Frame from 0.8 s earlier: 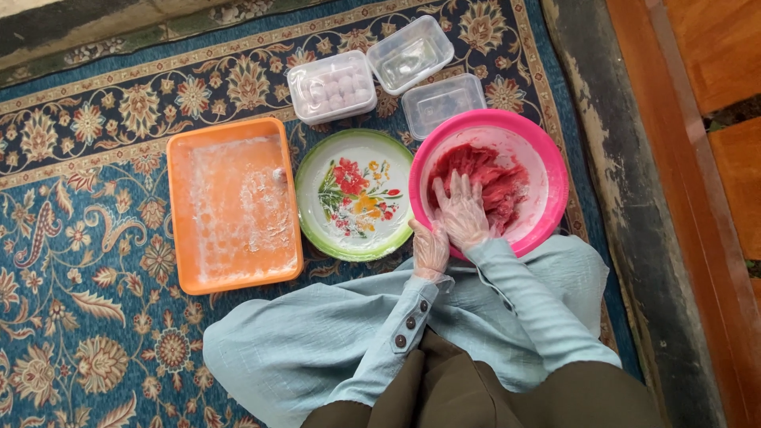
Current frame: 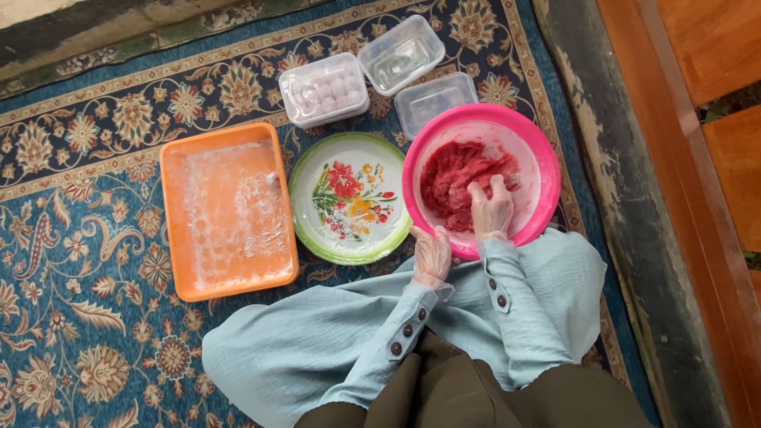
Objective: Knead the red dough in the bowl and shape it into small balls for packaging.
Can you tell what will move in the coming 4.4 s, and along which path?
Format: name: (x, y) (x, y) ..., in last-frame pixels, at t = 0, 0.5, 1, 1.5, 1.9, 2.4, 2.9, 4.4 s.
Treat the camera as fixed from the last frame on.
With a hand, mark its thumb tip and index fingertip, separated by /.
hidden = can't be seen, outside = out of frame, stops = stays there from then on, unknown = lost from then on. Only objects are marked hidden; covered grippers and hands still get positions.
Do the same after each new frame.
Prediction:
left hand: (438, 229)/(418, 227) (450, 226)/(429, 233) (435, 228)/(414, 218) (424, 216)/(405, 203) (423, 218)/(404, 209) stops
right hand: (469, 185)/(485, 184) (481, 189)/(501, 163) (489, 176)/(504, 172) (475, 156)/(486, 164) (462, 170)/(476, 168) (443, 154)/(455, 162) (440, 177)/(445, 181) (471, 154)/(474, 158)

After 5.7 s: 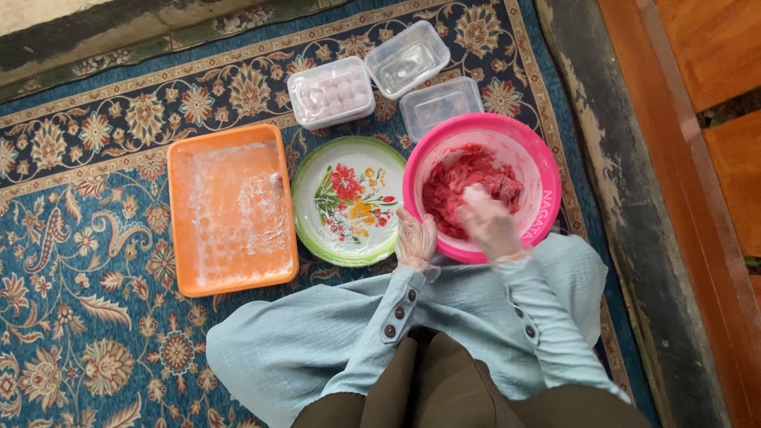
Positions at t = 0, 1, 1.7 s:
left hand: (427, 218)/(408, 212) (488, 185)/(480, 187) (488, 224)/(490, 206)
right hand: (455, 209)/(462, 190) (549, 158)/(553, 170) (549, 157)/(551, 168)

